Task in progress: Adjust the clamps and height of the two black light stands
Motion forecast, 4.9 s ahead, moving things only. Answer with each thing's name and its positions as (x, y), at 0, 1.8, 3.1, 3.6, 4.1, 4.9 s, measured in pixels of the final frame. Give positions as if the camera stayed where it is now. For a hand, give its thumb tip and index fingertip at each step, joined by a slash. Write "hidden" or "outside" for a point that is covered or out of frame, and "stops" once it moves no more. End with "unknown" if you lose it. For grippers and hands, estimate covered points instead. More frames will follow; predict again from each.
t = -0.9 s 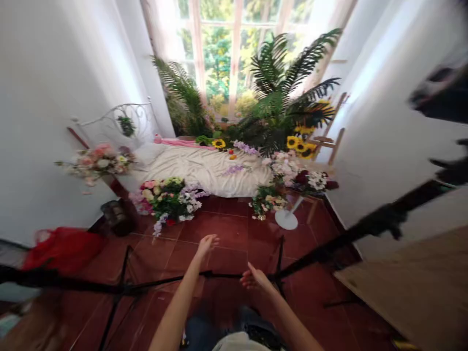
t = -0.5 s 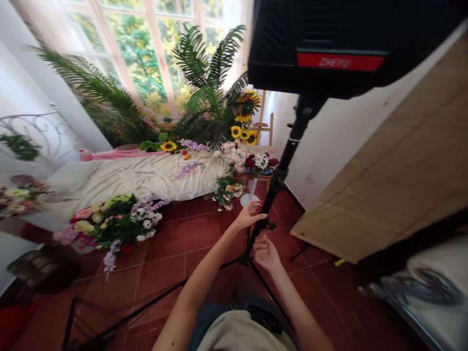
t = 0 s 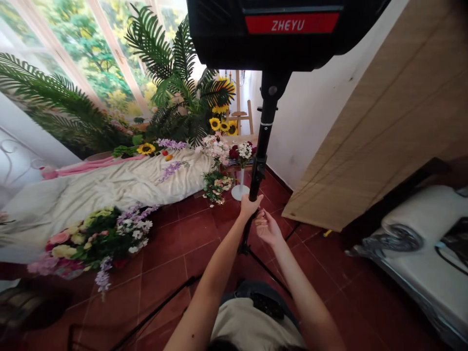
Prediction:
black light stand with ZHEYU studio light: (259, 170) (266, 165) (257, 191) (256, 196) stops
right hand: (263, 212)/(264, 212) (250, 166)/(258, 153) (248, 192)/(253, 186) (248, 201)/(252, 192) (267, 209)/(261, 224) (266, 210)/(258, 220)

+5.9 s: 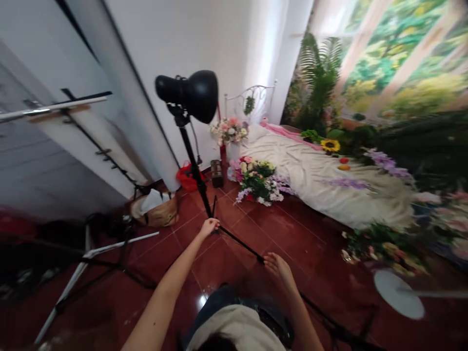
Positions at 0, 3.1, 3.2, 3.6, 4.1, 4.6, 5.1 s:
black light stand with dome reflector lamp: (200, 183) (193, 168) (192, 168) (188, 156) (188, 149) (190, 153) (190, 154)
right hand: (272, 255)/(270, 256) (189, 176)/(192, 172) (188, 177)/(191, 172) (178, 158)/(183, 152) (175, 153)/(181, 140) (208, 190)/(204, 181) (205, 183)/(204, 175)

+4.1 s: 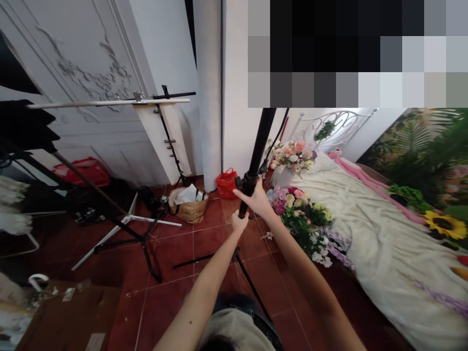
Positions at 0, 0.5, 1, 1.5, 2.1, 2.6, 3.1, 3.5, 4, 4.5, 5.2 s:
black light stand with dome reflector lamp: (249, 182) (249, 181) (250, 182) (249, 184) (249, 183) (246, 200) (248, 200) (246, 195) stops
right hand: (238, 193)/(249, 176) (252, 236)/(252, 222) (252, 225)/(252, 213) (252, 216)/(250, 223) (254, 219)/(251, 216) (253, 216)/(250, 221) (240, 210)/(240, 204) (241, 207)/(241, 203) (242, 205)/(241, 202) (256, 220)/(251, 213) (250, 212)/(252, 223)

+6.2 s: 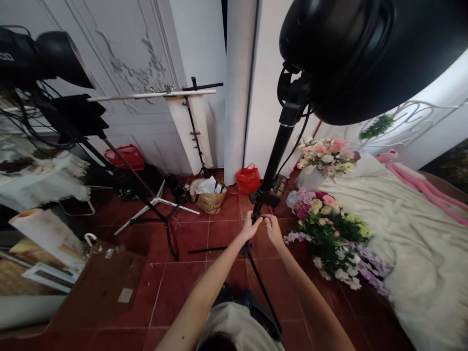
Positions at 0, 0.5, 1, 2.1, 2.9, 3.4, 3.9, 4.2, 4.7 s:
right hand: (267, 218)/(264, 217) (264, 212)/(261, 215) (263, 275)/(259, 273) unknown

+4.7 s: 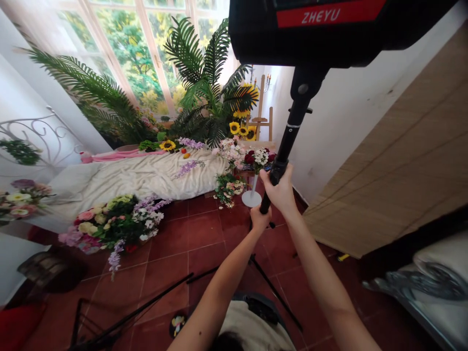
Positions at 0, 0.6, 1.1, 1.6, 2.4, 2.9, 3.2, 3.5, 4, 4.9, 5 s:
right hand: (265, 175)/(277, 164) (276, 223)/(274, 235) (280, 223)/(275, 234) unknown

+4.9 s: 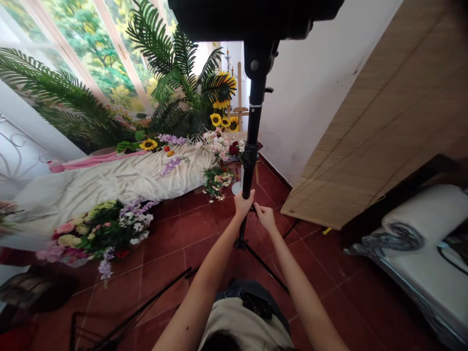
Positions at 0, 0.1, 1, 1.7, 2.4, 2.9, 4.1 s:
black light stand with ZHEYU studio light: (249, 158) (250, 159) (260, 158) hidden hidden hidden hidden
black light stand with dome reflector lamp: (117, 330) (117, 330) (117, 330) (117, 330) outside outside outside
left hand: (254, 191)/(250, 198) (255, 192)/(251, 197) (182, 292)/(183, 293) outside outside outside outside
right hand: (256, 204)/(256, 217) (257, 204)/(256, 218) (253, 218)/(248, 227) outside outside outside outside

